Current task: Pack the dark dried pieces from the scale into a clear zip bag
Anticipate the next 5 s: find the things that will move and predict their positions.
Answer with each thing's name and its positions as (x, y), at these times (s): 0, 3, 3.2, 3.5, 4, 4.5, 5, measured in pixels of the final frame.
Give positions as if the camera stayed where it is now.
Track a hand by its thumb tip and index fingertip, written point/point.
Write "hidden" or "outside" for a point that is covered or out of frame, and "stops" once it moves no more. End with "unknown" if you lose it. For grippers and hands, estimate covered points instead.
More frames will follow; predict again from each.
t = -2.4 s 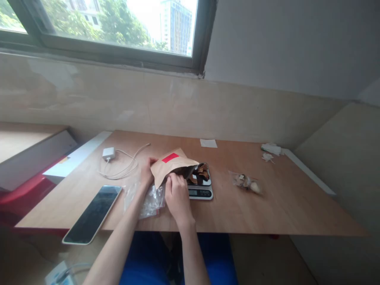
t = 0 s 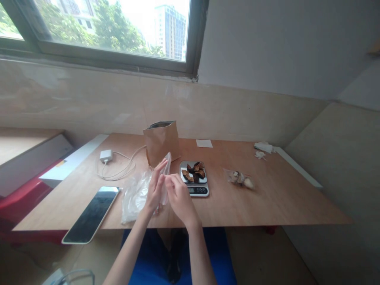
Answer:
clear zip bag: (164, 176) (174, 175) stops
orange-brown dried piece: (188, 176) (173, 178) (173, 179) (173, 179) (172, 179) hidden hidden
dark dried piece: (196, 178) hidden (189, 177) (189, 182) (191, 175) (177, 183) hidden
right hand: (169, 179)/(160, 178) (191, 174)/(186, 169) (190, 180)/(187, 171) (188, 182)/(185, 177) (199, 174)/(196, 171) (184, 175)/(182, 174) (192, 175)/(189, 167)

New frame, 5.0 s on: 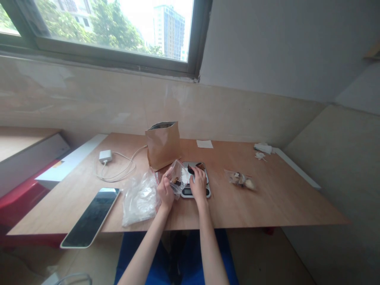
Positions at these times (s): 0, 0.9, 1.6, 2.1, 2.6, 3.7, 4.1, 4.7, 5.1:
clear zip bag: (176, 177) (175, 178) (177, 177) (174, 179) (173, 177) (184, 189) (188, 194) (190, 197) (190, 199)
dark dried piece: (191, 169) (180, 171) hidden hidden hidden hidden hidden hidden hidden
dark and orange dried piece: (200, 166) (200, 166) (201, 168) (178, 171) hidden hidden hidden hidden hidden
left hand: (165, 178)/(172, 169) (166, 177)/(172, 168) (166, 177)/(172, 168) (165, 176)/(171, 168) (159, 175)/(167, 167) (166, 177)/(172, 179) (170, 182)/(173, 181) (171, 184)/(175, 185) (172, 186)/(175, 187)
right hand: (193, 176)/(190, 168) (184, 169)/(183, 166) (200, 170)/(198, 162) (185, 172)/(180, 163) (180, 182)/(187, 170) (206, 175)/(196, 174) (205, 179)/(199, 181) (210, 182)/(204, 187) (211, 183)/(205, 189)

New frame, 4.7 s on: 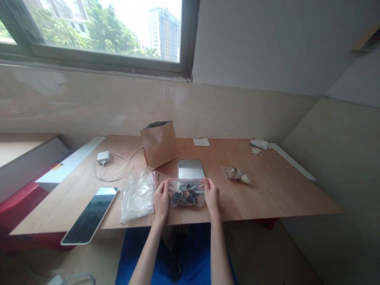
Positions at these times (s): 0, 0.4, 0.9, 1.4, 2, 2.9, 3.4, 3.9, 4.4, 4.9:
left hand: (168, 181)/(172, 182) (168, 183)/(172, 184) (169, 183)/(172, 186) (170, 185)/(170, 186) (171, 185)/(171, 184) (174, 186)/(175, 185) (178, 187)/(178, 187) (177, 189)/(177, 188) (179, 189)/(179, 187) (180, 191)/(180, 190)
right hand: (205, 178)/(200, 183) (207, 179)/(201, 185) (206, 179)/(200, 184) (200, 183)/(200, 185) (199, 183)/(198, 183) (197, 184)/(197, 185) (193, 187)/(193, 186) (193, 188)/(194, 189) (192, 191)/(191, 191) (191, 192)/(192, 194)

